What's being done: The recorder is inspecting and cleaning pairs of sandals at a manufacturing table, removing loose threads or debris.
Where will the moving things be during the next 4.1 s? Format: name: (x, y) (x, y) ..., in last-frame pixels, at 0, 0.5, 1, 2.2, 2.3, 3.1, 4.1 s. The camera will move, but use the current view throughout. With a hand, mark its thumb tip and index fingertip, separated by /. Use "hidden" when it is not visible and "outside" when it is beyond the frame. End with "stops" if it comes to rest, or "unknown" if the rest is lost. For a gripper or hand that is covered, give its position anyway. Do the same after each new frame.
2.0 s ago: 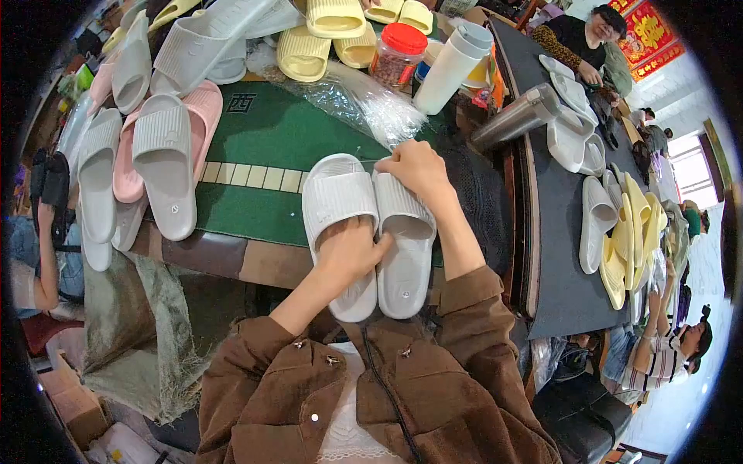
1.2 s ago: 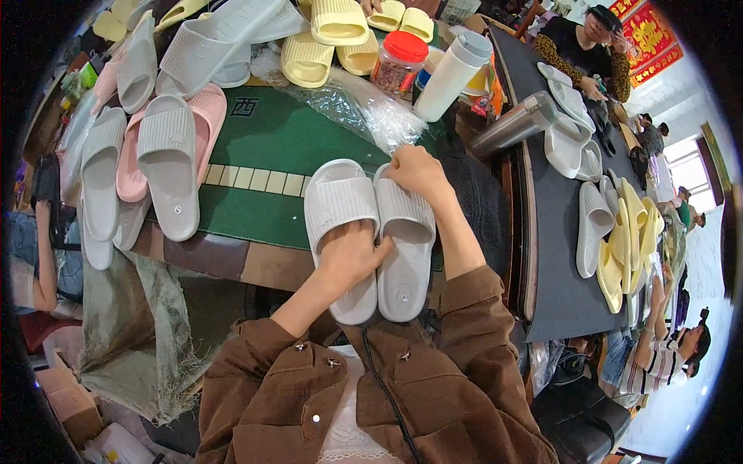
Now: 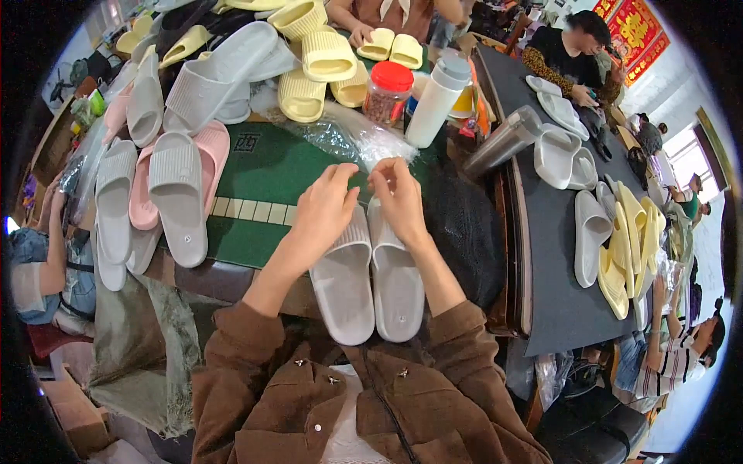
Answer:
left hand: (357, 186)/(352, 179) (359, 175)/(358, 175) (362, 177)/(361, 177) (360, 180)/(359, 177) (360, 180)/(359, 178) (361, 180)/(359, 179) (364, 181)/(366, 174)

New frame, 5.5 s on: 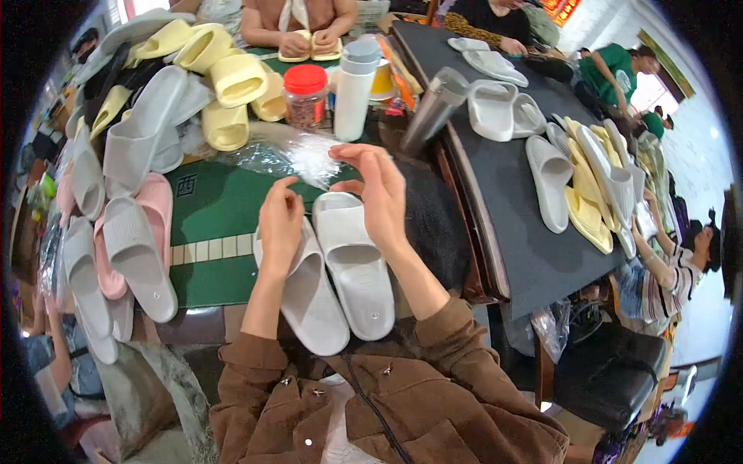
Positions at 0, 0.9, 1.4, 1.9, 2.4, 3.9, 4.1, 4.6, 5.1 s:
light gray slide sandal (left foot): (306, 290) (306, 290) (306, 290) (306, 290) (306, 290) (247, 270) (162, 225) (62, 251) (55, 280)
light gray slide sandal (right foot): (353, 264) (353, 264) (353, 264) (353, 264) (353, 264) (317, 280) (222, 271) (96, 229) (89, 264)
light gray slide sandal (left foot): (621, 162) (621, 162) (595, 147) (522, 193) (522, 193) (507, 180) (508, 180) (511, 185) (431, 172)
light gray slide sandal (right foot): (604, 172) (600, 171) (556, 207) (542, 272) (501, 274) (501, 254) (503, 255) (504, 250) (456, 305)
left hand: (297, 198)/(294, 180) (298, 195)/(298, 185) (299, 196)/(300, 188) (300, 196)/(302, 190) (300, 196)/(302, 189) (300, 269)/(291, 264) (206, 261)/(189, 241) (71, 233)/(62, 224) (136, 233)/(129, 211)
right hand: (373, 151)/(347, 150) (624, 199)/(631, 202) (622, 212)/(614, 210) (598, 267)/(591, 273) (563, 281)/(562, 282) (548, 235)/(557, 205) (546, 236)/(557, 208) (552, 240)/(564, 214) (511, 230)/(525, 198)

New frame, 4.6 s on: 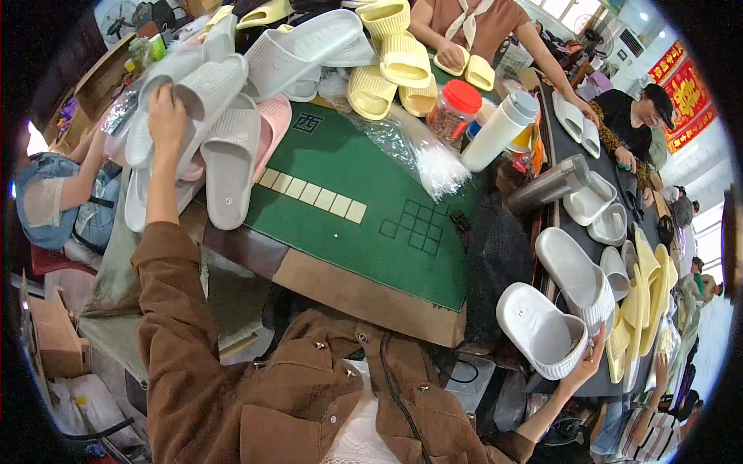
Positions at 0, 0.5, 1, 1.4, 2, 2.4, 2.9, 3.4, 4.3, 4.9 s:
light gray slide sandal (right foot): (203, 107) (205, 127) (205, 127) (205, 127) (205, 127) (205, 127) (205, 127) (205, 127) hidden hidden
light gray slide sandal (left foot): (577, 278) (531, 235) (373, 203) (351, 219) (369, 245) (370, 246) (378, 249) stops
light gray slide sandal (right foot): (542, 331) (490, 354) (382, 274) (387, 263) (419, 268) (428, 271) stops
bundle of clear plastic ties: (416, 148) (416, 148) (416, 148) (416, 148) (416, 148) (416, 148) (409, 143) (407, 147) (429, 163) (432, 167)
left hand: (172, 96)/(167, 82) (252, 134)/(257, 110) (336, 215)/(339, 186) (322, 219)/(322, 192) (341, 249)/(335, 228) (342, 247)/(338, 228) (351, 247)/(344, 232) (353, 245)/(347, 230) stops
right hand: (584, 342)/(603, 325) (564, 315)/(588, 294) (435, 222)/(425, 195) (442, 242)/(452, 217) (446, 263)/(461, 239) (459, 227)/(451, 209) (413, 161)/(446, 135) (422, 163)/(439, 156) (452, 183)/(462, 158) (459, 194)/(445, 190)

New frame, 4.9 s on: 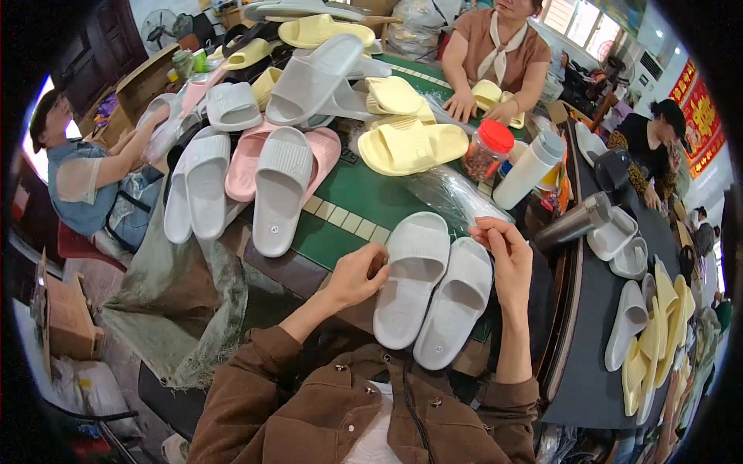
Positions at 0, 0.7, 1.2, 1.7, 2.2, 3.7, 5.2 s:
thin clear plastic tie: (493, 232) (476, 309) (481, 300) (421, 386) hidden hidden (438, 228)
left hand: (387, 269)/(381, 258) (420, 295)/(431, 287) (384, 272)/(396, 267) (403, 326)/(403, 323) (421, 308)/(422, 267) (436, 311)/(426, 281) (439, 309)/(424, 280)
right hand: (490, 230)/(477, 226) (491, 331)/(473, 322) (556, 343)/(550, 339) (461, 335)/(462, 316) (446, 314)/(456, 290) (445, 296)/(445, 294) (431, 229)/(445, 233)

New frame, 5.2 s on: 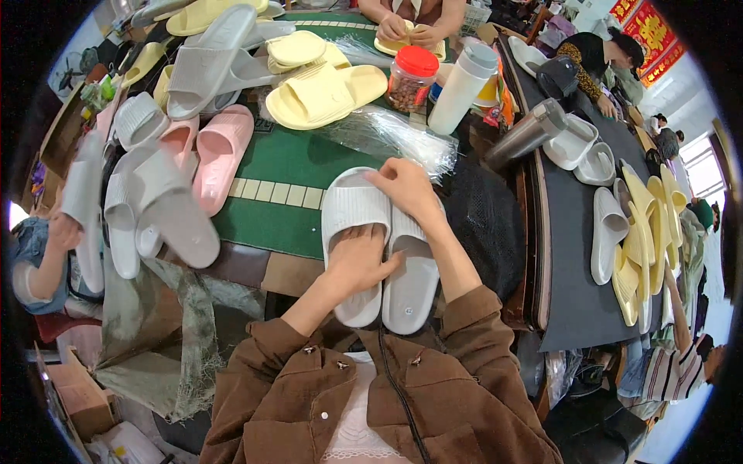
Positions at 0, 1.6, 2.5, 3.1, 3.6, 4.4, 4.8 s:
thin clear plastic tie: (377, 172) (393, 162) (390, 164) (402, 166) (401, 167) (388, 168) (388, 169)
left hand: (400, 257)/(377, 230) (387, 170)/(391, 169) (386, 176)/(388, 174) (388, 178)/(391, 176) (387, 179)/(391, 176) (382, 175)/(382, 173) (383, 175)/(385, 173)
right hand: (370, 175)/(387, 175) (401, 167)/(398, 155) (399, 169)/(391, 164) (408, 165)/(402, 159) (409, 164)/(401, 161) (398, 165)/(389, 162) (393, 168)/(388, 167)

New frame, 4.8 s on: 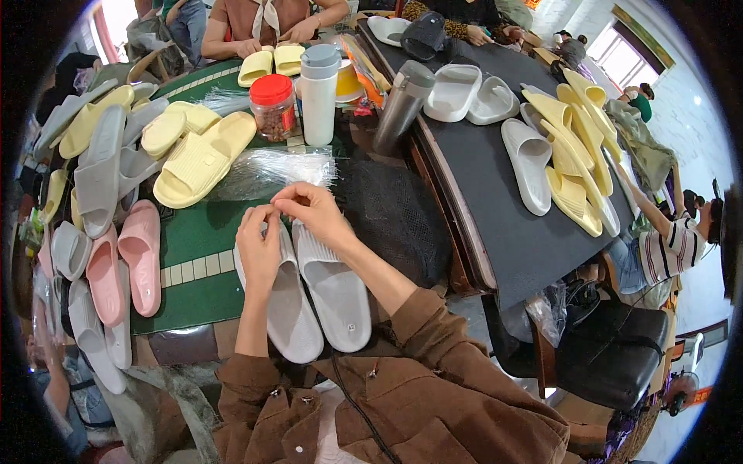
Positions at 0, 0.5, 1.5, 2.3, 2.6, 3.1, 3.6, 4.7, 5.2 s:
right hand: (278, 203)/(275, 203) (285, 195)/(279, 194) (291, 189)/(282, 193) (282, 200)/(278, 198) (283, 200)/(278, 199) (282, 200)/(278, 201) (287, 197)/(280, 199) stops

